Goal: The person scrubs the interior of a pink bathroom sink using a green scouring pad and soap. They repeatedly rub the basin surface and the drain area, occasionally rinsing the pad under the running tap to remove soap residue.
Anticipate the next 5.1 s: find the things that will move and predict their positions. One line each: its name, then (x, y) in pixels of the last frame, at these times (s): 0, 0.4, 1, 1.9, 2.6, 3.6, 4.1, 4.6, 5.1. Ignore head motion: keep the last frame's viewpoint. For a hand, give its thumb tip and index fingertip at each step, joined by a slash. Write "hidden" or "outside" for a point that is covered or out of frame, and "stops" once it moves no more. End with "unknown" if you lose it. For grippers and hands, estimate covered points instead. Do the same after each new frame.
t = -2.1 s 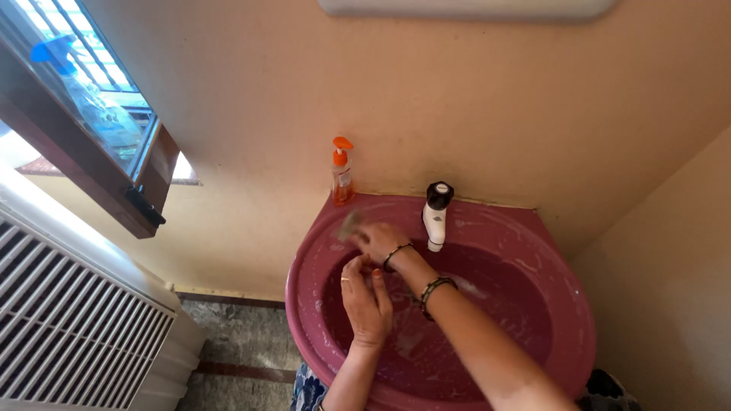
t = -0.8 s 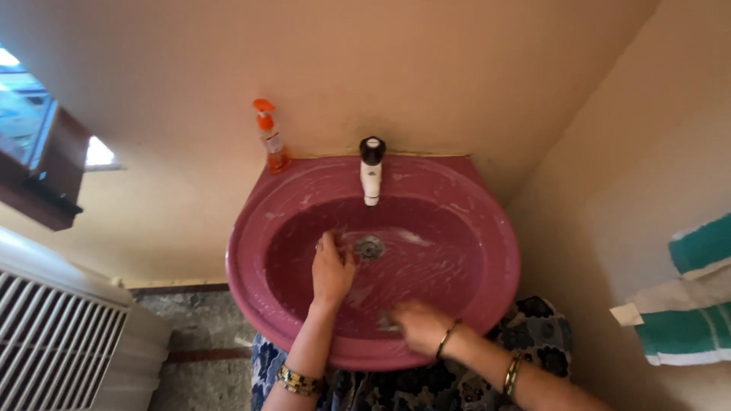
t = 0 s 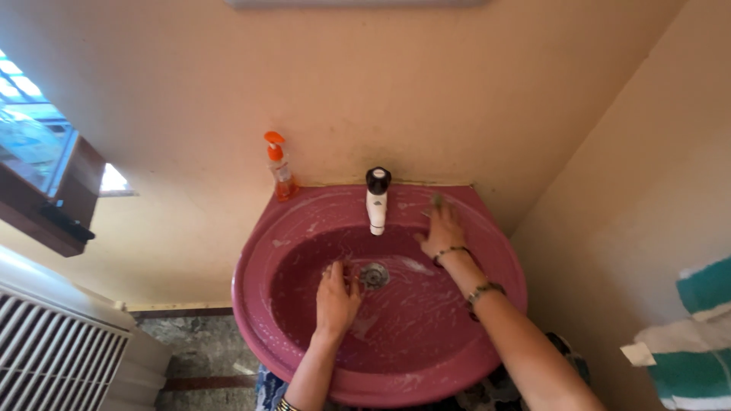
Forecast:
green scouring pad: (436, 204) (427, 222) (412, 221) (281, 228) (253, 294) (414, 268) (379, 331) (404, 339) (419, 270)
left hand: (352, 278)/(347, 267) (352, 275)/(346, 265) (350, 273)/(344, 265) (317, 264)/(302, 250) (293, 257)/(283, 245) (346, 281)/(341, 268) stops
right hand: (415, 235)/(431, 200) (425, 245)/(424, 211) (397, 258)/(415, 209) (295, 241)/(292, 231) (276, 308)/(256, 308) (405, 313)/(401, 302) (393, 318)/(380, 304) (408, 333)/(399, 323) (399, 301)/(400, 299)

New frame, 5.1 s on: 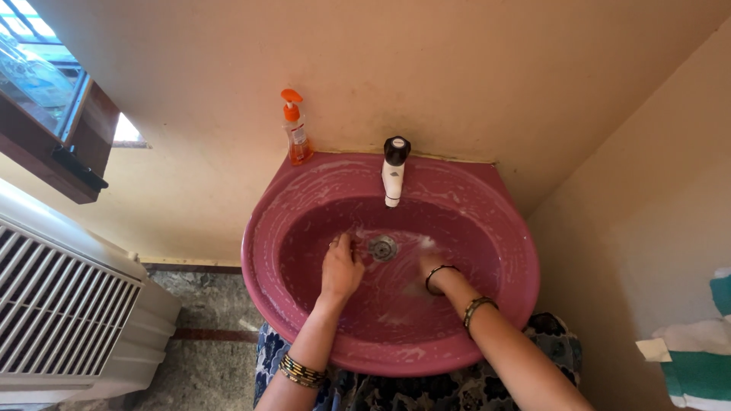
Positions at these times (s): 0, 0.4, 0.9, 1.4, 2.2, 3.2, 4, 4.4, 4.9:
green scouring pad: (427, 247) (387, 271) (424, 243) (416, 238) (368, 241) (412, 240) (371, 219) (407, 204) (415, 206)
right hand: (405, 276)/(406, 274) (400, 287)/(396, 282) (418, 278)/(420, 250) (402, 267)/(408, 236) (367, 266)/(363, 245) (388, 259)/(409, 238) (379, 236)/(374, 213) (390, 235)/(408, 201) (409, 213)/(433, 193)

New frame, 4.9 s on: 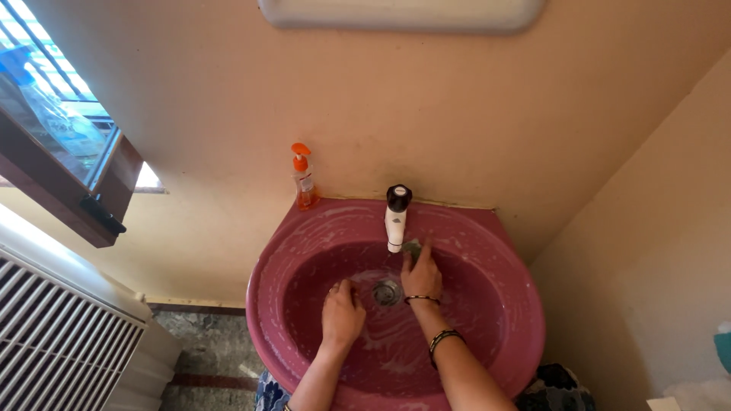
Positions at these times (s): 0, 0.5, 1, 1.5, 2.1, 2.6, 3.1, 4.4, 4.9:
green scouring pad: (412, 248) (423, 233) (446, 232) (421, 225) (393, 229) (405, 226) hidden (279, 248) (263, 295)
left hand: (353, 295)/(353, 287) (352, 295)/(351, 288) (352, 293)/(351, 288) (352, 292)/(352, 287) (354, 291)/(355, 287) (355, 292)/(356, 287) (350, 290)/(346, 276) (326, 275)/(315, 261) (331, 272)/(322, 257)
right hand: (406, 254)/(430, 235) (422, 241)/(437, 233) (421, 237)/(432, 216) (418, 221)/(415, 216) (396, 235)/(396, 226) (403, 224)/(400, 221) (375, 234)/(377, 229) (314, 265)/(312, 245) (282, 309)/(262, 305)

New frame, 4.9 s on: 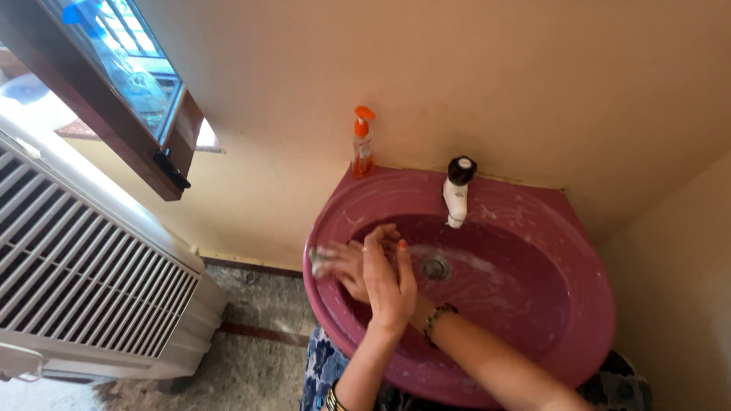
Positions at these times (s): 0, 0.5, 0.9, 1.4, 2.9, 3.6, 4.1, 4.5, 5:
green scouring pad: (319, 261) (463, 383) (439, 374) (572, 290) (490, 210) (418, 211) (421, 190) (381, 189) (377, 209)
left hand: (399, 243)/(390, 228) (402, 250)/(393, 233) (408, 265)/(405, 248) (408, 266)/(406, 256) (415, 266)/(415, 258) (413, 263)/(411, 253) (402, 253)/(390, 235) stops
right hand: (337, 277)/(317, 271) (474, 385)/(465, 384) (450, 381)/(444, 368) (580, 294)/(577, 299) (486, 230)/(483, 215) (413, 253)/(413, 219) (388, 219)/(405, 192) (377, 215)/(381, 194) (375, 222)/(369, 207)

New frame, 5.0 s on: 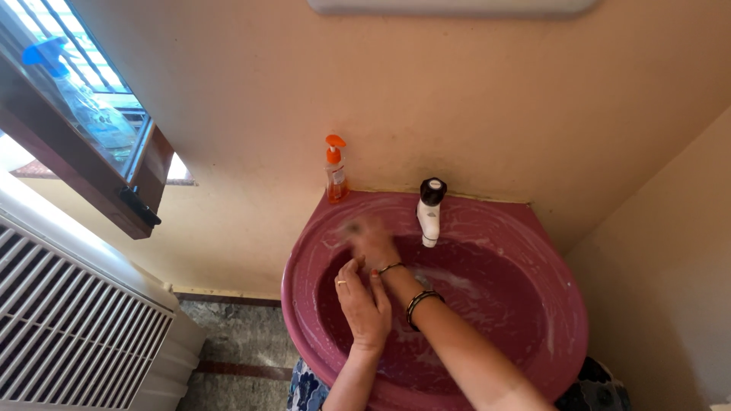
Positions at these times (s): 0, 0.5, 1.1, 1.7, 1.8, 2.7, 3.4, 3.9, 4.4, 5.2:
green scouring pad: (351, 231) (325, 274) (362, 298) (400, 323) hidden hidden (414, 280) (405, 332) (452, 257) (495, 360)
left hand: (372, 273)/(360, 258) (374, 274)/(360, 259) (380, 280)/(379, 266) (381, 288)/(382, 280) stops
right hand: (349, 243)/(343, 229) (366, 300)/(351, 302) (419, 340)/(419, 324) (418, 332)/(408, 325) (437, 306)/(435, 292) (401, 338)/(396, 320) (411, 301)/(414, 297) (417, 341)/(409, 322) (458, 295)/(449, 263) (500, 373)/(492, 356)

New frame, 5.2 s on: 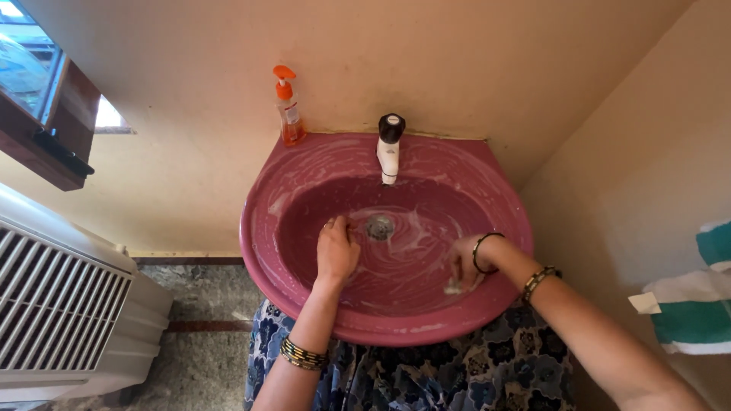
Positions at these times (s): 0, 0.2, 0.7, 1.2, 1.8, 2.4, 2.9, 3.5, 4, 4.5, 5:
green scouring pad: (455, 285) (370, 307) (405, 289) (384, 281) (361, 273) hidden hidden (371, 250) (395, 224) (374, 214) (371, 185)
right hand: (458, 295)/(452, 283) (380, 317)/(375, 302) (395, 293)/(409, 287) (350, 259)/(356, 242) (378, 278)/(376, 273) (397, 270)/(403, 261) (393, 274)/(392, 265) (379, 265)/(375, 258) (390, 259)/(386, 249) (357, 241)/(352, 229) (378, 217)/(368, 188)

